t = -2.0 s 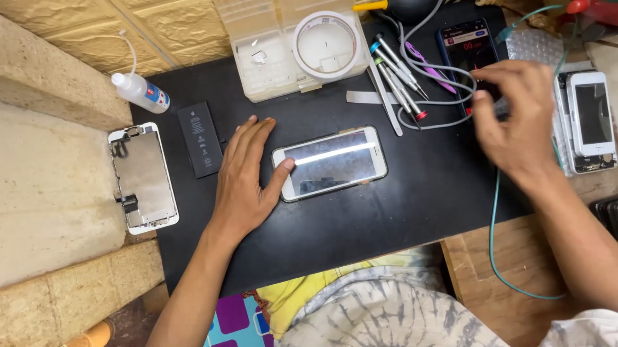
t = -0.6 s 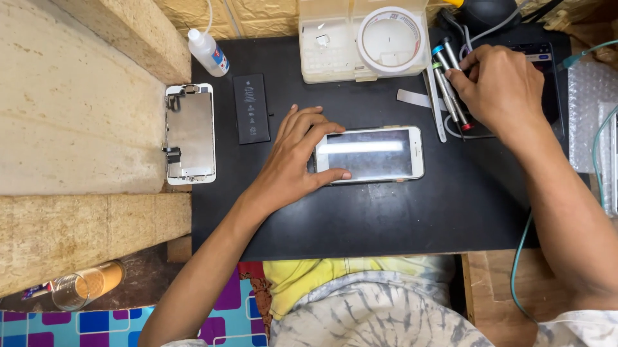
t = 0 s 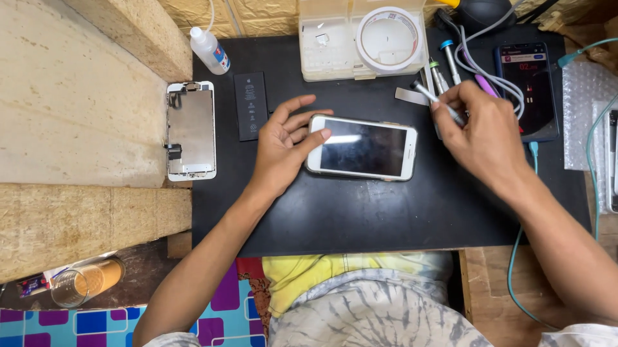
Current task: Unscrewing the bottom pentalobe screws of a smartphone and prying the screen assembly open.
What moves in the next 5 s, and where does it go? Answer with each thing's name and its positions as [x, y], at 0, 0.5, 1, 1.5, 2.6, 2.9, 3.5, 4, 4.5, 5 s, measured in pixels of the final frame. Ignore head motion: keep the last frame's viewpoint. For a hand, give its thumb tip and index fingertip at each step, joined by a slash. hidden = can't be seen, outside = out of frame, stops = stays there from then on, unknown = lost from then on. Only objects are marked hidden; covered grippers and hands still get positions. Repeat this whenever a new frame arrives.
red and white smartphone: [361, 148] [349, 149] [346, 152] [345, 139] [339, 121] [346, 119] [354, 117] [366, 117] [369, 116] [421, 130]
clear phone case with labels: [361, 150] [349, 151] [346, 154] [345, 142] [339, 122] [346, 120] [352, 120] [362, 112] [363, 107] [310, 121]
silver screwdriver with black cap: [437, 102] [428, 106] [443, 108] [438, 115] stops
left hand: [328, 133]/[316, 101] [306, 120]/[292, 100] [312, 116]/[297, 103] [301, 94]/[295, 89] [273, 97]/[278, 90] [283, 94]/[289, 82] [287, 99]/[293, 84] [289, 101]/[302, 82] [291, 100]/[310, 81] [238, 107]/[260, 89]
right hand: [437, 105]/[443, 106] [431, 112]/[434, 110] [440, 109]/[451, 104] [408, 151]/[385, 145] [394, 156]/[372, 150] [400, 148]/[380, 141] [414, 143]/[406, 112] [421, 128]/[411, 126] [435, 124]/[425, 120] [488, 109]/[477, 118]

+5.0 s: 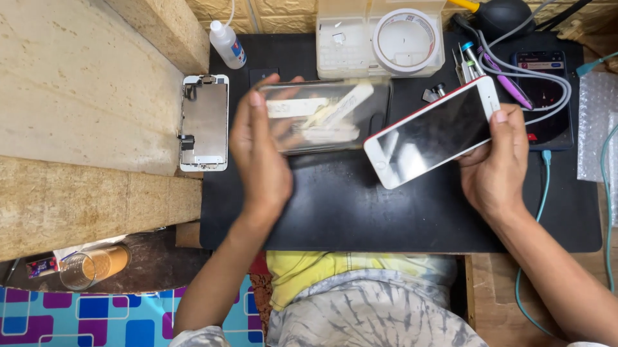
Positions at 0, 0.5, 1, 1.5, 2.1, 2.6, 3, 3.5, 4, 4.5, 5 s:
red and white smartphone: [433, 132] [410, 125] [410, 120] [381, 145] [374, 152] [375, 152] [366, 151] [360, 147] [360, 147] [361, 146] [380, 138]
clear phone case with labels: [323, 117] [280, 166] [281, 162] [266, 160] stops
silver screwdriver with black cap: [444, 96] [444, 96] [444, 96] [444, 96] [457, 107] [474, 100] [496, 122] [471, 141] [474, 140] [479, 134] [555, 109]
left hand: [255, 98]/[276, 81] [280, 107]/[279, 101] [339, 180]/[322, 127] [377, 133]/[374, 122] [382, 136]/[384, 118] [383, 136]/[393, 99] [389, 138]/[397, 104] [391, 176]/[396, 121] [391, 176]/[397, 120] [390, 176]/[399, 119] [414, 145]/[358, 97]
right hand: [502, 113]/[490, 122] [466, 114]/[463, 124] [430, 161]/[437, 138] [386, 194]/[393, 165] [451, 118]/[463, 111] [466, 99]/[473, 101] [493, 124]/[497, 122] [468, 142]/[457, 136] [448, 151]/[446, 142] [456, 143]/[454, 139] [524, 153]/[528, 96]

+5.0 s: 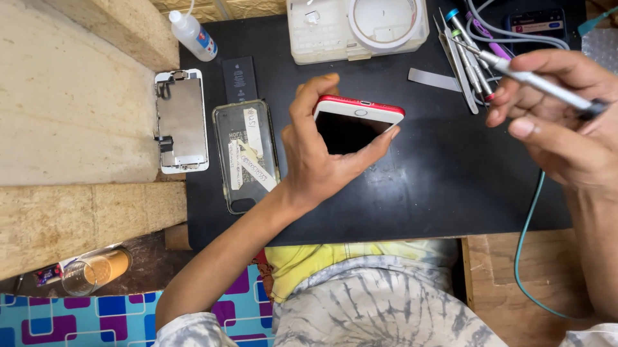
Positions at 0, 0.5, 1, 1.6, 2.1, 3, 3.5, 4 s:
silver screwdriver with black cap: [536, 82] [513, 34] [402, 37] [385, 39] [370, 41] [369, 42] [368, 45] [373, 46]
left hand: [394, 130]/[326, 83] [395, 129]/[322, 101] [393, 135]/[320, 111] [393, 134]/[319, 108] [394, 141]/[319, 105] [364, 128]/[323, 105] stops
right hand: [516, 129]/[518, 64] [525, 30]/[510, 8] [406, 47]/outside [397, 50]/outside [395, 56]/outside [397, 58]/outside [373, 77]/outside [393, 72]/outside

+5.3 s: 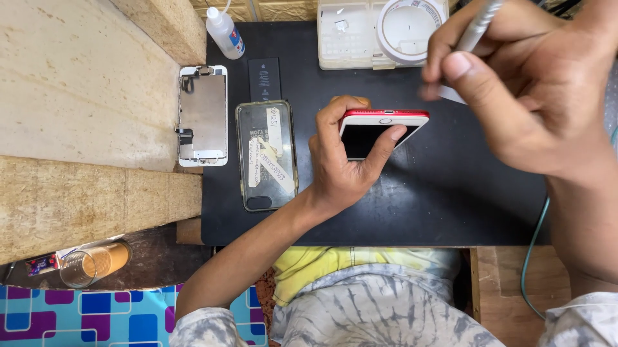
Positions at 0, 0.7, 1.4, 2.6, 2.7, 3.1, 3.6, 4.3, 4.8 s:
silver screwdriver with black cap: [473, 34] [387, 110] [416, 52] [492, 45] [475, 44] [462, 52] [442, 53] stops
left hand: [399, 133]/[358, 105] [397, 137]/[358, 106] [402, 148]/[362, 121] [400, 140]/[366, 119] stops
right hand: [450, 54]/outside [410, 122]/[411, 103] [425, 75]/[433, 72] [492, 33]/[457, 55] [443, 60]/[419, 63] [421, 86]/outside [397, 96]/outside [418, 85]/outside [395, 102]/outside

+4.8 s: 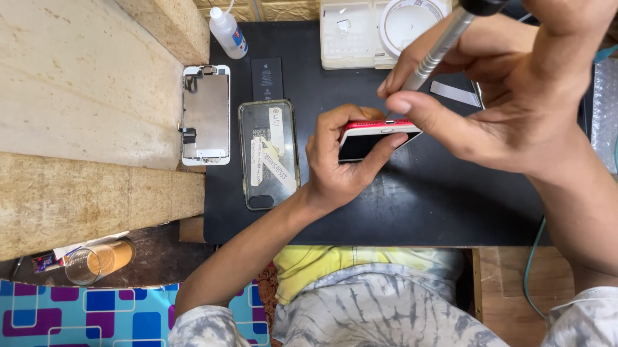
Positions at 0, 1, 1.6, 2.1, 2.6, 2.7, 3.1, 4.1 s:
red and white smartphone: [380, 140] [380, 141] [380, 140] [381, 140] [395, 163] [393, 162] [391, 160] [382, 142]
silver screwdriver with black cap: hidden hidden hidden hidden [444, 63] [430, 70] [422, 72] [488, 92]
left hand: [399, 143]/[364, 119] [399, 143]/[363, 120] [399, 142]/[363, 117] [399, 140]/[364, 117] [413, 171]/[375, 157] [410, 172]/[372, 155] [410, 169]/[372, 153] [406, 145]/[370, 121]
right hand: [396, 102]/outside [391, 107]/outside [398, 103]/outside [424, 57]/[425, 62] [407, 87]/[416, 73] [397, 90]/[401, 77] [401, 89]/[399, 79] [483, 109]/[485, 90]

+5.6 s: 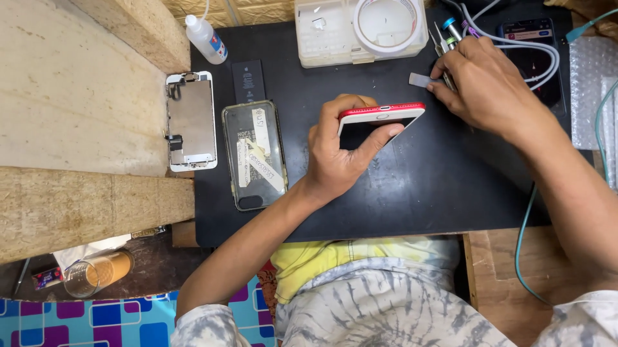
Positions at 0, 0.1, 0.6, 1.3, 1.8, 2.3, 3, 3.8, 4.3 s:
silver screwdriver with black cap: [452, 92] [451, 104] [460, 88] [459, 104] stops
flat metal pry tool: [432, 84] [432, 84] [432, 84] [433, 83] [446, 58] [450, 93] [479, 145] [479, 109] [496, 142]
right hand: [433, 89]/[438, 75] [431, 90]/[437, 76] [463, 88]/[448, 73] [414, 92]/[415, 76] [444, 43]/[461, 24] [434, 101]/[446, 102] [432, 112]/[452, 116] [432, 101]/[439, 101] [487, 157]/[497, 156]

